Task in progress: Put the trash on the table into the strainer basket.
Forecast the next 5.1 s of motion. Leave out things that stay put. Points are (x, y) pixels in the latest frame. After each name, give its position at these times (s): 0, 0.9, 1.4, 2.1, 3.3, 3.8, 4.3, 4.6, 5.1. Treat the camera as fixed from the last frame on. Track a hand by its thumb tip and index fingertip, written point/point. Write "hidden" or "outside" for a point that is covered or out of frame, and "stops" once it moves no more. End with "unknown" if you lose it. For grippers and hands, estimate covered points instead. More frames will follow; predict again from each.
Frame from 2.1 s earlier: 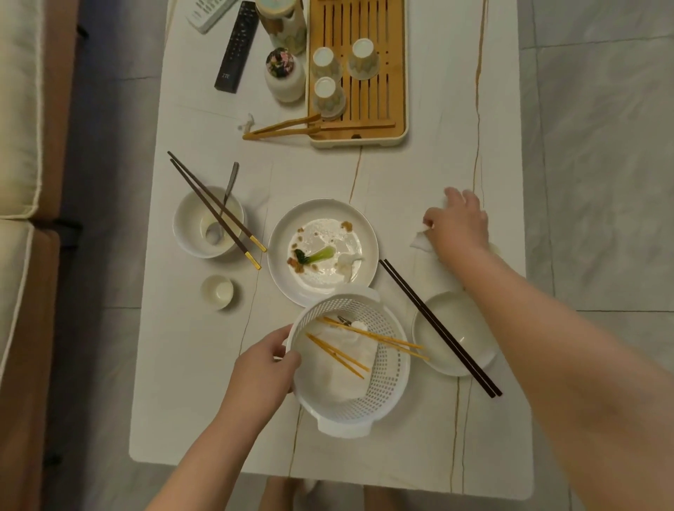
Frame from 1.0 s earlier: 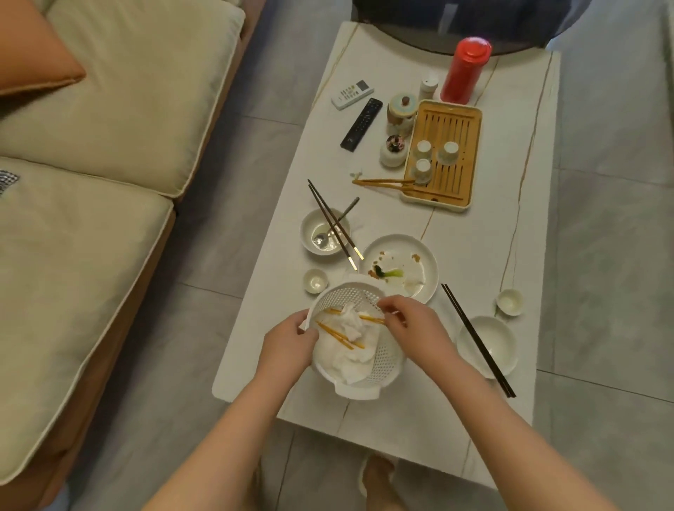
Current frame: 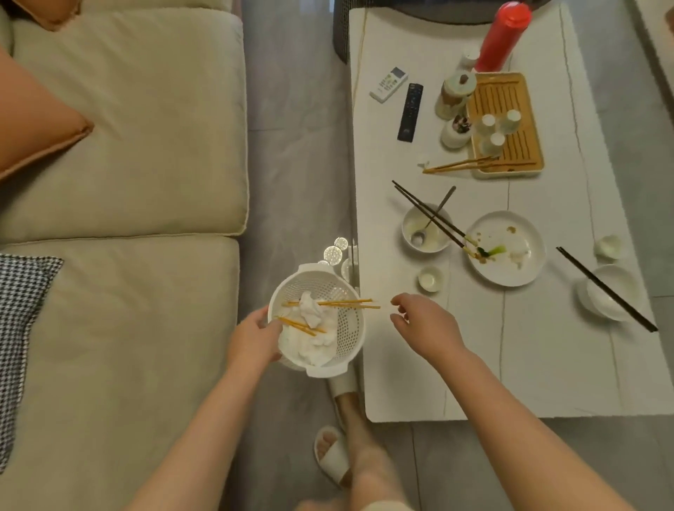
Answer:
white strainer basket: (317, 320) (320, 179) (331, 170) (329, 151) outside outside outside outside outside
left hand: (276, 324)/(280, 303) (288, 170)/(293, 163) (303, 160)/(305, 155) (298, 145)/(305, 139) (615, 387)/(620, 358) outside outside outside outside
right hand: (395, 309)/(391, 296) (416, 165)/(419, 164) (422, 155)/(424, 153) (335, 134)/(335, 130) outside outside outside outside outside

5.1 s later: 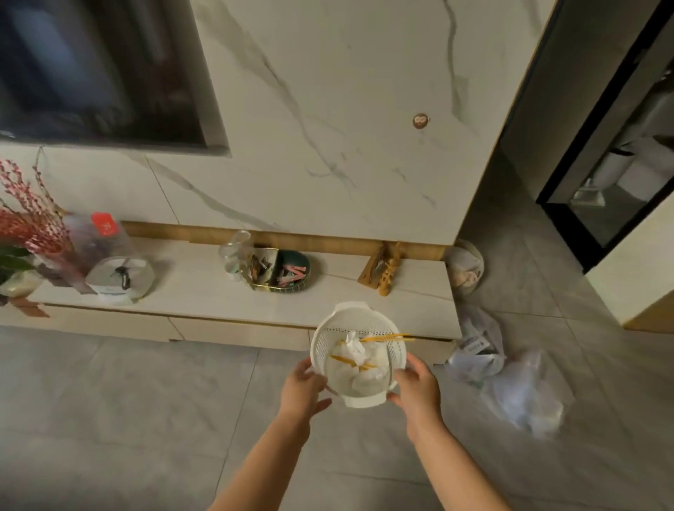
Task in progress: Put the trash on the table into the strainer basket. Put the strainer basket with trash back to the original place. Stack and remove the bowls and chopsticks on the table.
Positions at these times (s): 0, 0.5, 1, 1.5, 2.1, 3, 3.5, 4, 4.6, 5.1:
white strainer basket: (358, 354) (404, 282) (423, 290) (426, 296) (422, 295) (422, 295) hidden hidden hidden hidden
left hand: (321, 382)/(321, 360) (375, 291)/(374, 279) (405, 294)/(402, 292) (414, 298)/(405, 296) (402, 301)/(398, 301) (251, 434)/(243, 441) outside outside outside outside
right hand: (394, 370)/(392, 350) (423, 294)/(424, 289) (436, 302)/(440, 293) (440, 309)/(443, 304) (423, 299)/(422, 296) (268, 383)/(265, 381) outside outside outside outside

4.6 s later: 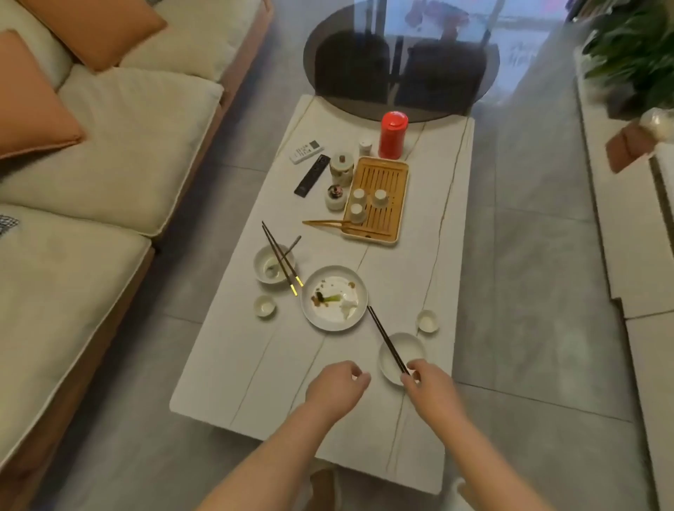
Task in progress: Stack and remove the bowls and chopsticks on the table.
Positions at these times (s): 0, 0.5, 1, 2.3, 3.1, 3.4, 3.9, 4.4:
dark chopstick pair: (390, 343) (390, 343) (388, 343) (277, 249) (291, 248) (303, 244) (381, 279) (438, 333)
gold-ended chopstick pair: (281, 258) (281, 258) (281, 258) (270, 241) (289, 248) (302, 244) (379, 280) (437, 336)
white bowl with broth: (275, 264) (275, 264) (275, 264) (273, 265) (279, 266) (287, 263) (355, 300) (405, 353)
metal spoon: (283, 256) (283, 256) (283, 256) (283, 256) (285, 261) (294, 258) (365, 296) (418, 350)
left hand: (368, 369)/(361, 369) (369, 362)/(366, 368) (360, 366)/(358, 372) (258, 273)/(256, 270) (256, 275)/(259, 267) (264, 272)/(268, 259) (328, 307)/(331, 291) (384, 350)/(382, 343)
right hand: (403, 371)/(406, 363) (408, 368)/(411, 360) (402, 366)/(404, 358) (283, 263)/(287, 259) (295, 266)/(297, 266) (303, 263)/(305, 263) (375, 302)/(378, 302) (431, 360)/(432, 362)

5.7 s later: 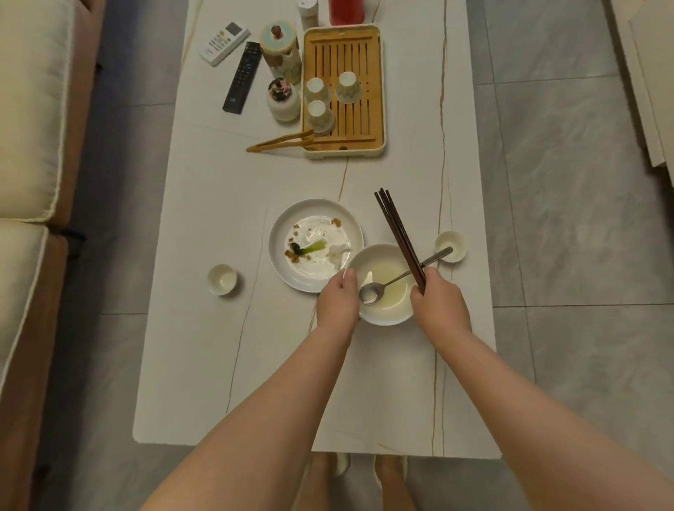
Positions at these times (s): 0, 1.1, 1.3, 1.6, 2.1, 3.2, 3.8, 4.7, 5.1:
dark chopstick pair: (404, 244) (328, 216) (315, 213) (295, 232) (290, 228) (304, 235) (302, 227) (322, 240) (326, 246)
gold-ended chopstick pair: (400, 247) (324, 218) (312, 217) (288, 234) (285, 230) (297, 233) (297, 232) (310, 243) (315, 248)
white bowl with broth: (382, 283) (307, 246) (307, 247) (309, 245) (309, 244) (308, 246) (310, 247) (314, 250) (316, 257)
metal spoon: (403, 275) (288, 227) (285, 224) (286, 216) (286, 216) (286, 216) (286, 216) (294, 222) (300, 227)
empty white bowl: (382, 292) (307, 252) (306, 253) hidden hidden hidden hidden hidden hidden
left hand: (348, 270)/(364, 275) (278, 236)/(288, 243) (279, 239)/(275, 237) (279, 238)/(276, 234) (283, 237)/(282, 227) (283, 237)/(277, 225) (280, 237)/(273, 231) (294, 223)/(270, 230) (299, 228)/(277, 234)
right hand: (417, 284)/(417, 279) (328, 244)/(344, 239) (322, 245)/(334, 237) (306, 247)/(320, 242) (307, 245)/(321, 240) (325, 227)/(326, 231) (326, 230)/(328, 241) (322, 230)/(351, 225) (329, 234)/(358, 228)

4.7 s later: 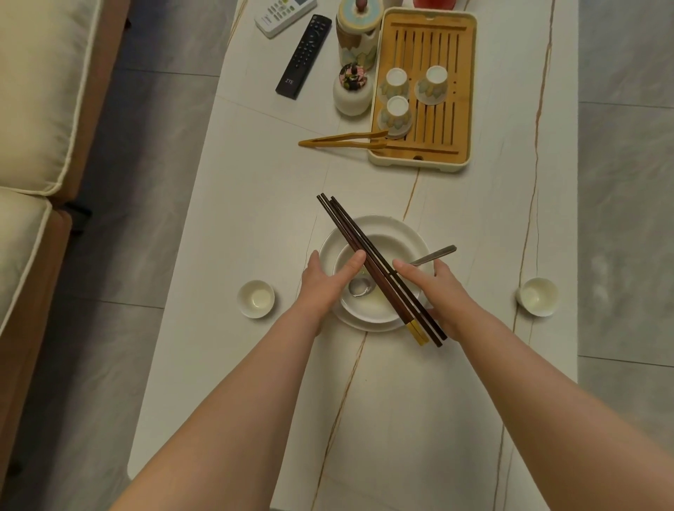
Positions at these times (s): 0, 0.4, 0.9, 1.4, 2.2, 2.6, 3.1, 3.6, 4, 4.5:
dark chopstick pair: (388, 270) (397, 280) (560, 373) hidden hidden hidden hidden outside outside outside
gold-ended chopstick pair: (373, 271) (382, 281) (520, 361) hidden hidden hidden hidden outside outside outside
white bowl with broth: (376, 280) (382, 292) (513, 377) hidden hidden hidden hidden outside outside outside
metal spoon: (403, 269) (421, 283) outside hidden hidden hidden hidden outside outside outside
white plate with food scraps: (377, 274) (383, 285) (527, 376) hidden hidden hidden hidden outside outside outside
left hand: (365, 249)/(320, 246) (378, 260)/(332, 254) (535, 330)/(434, 315) unknown
right hand: (394, 260)/(419, 253) (405, 268)/(431, 260) (581, 345)/(588, 317) unknown

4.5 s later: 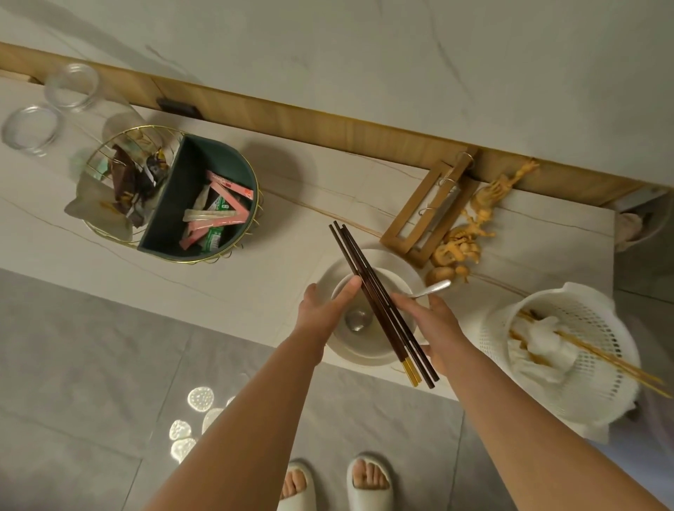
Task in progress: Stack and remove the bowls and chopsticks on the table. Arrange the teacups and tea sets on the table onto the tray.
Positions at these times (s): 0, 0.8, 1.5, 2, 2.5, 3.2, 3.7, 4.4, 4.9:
left hand: (360, 278)/(332, 283) (333, 309)/(315, 311) outside unknown
right hand: (392, 292)/(422, 289) (412, 315)/(429, 297) outside unknown

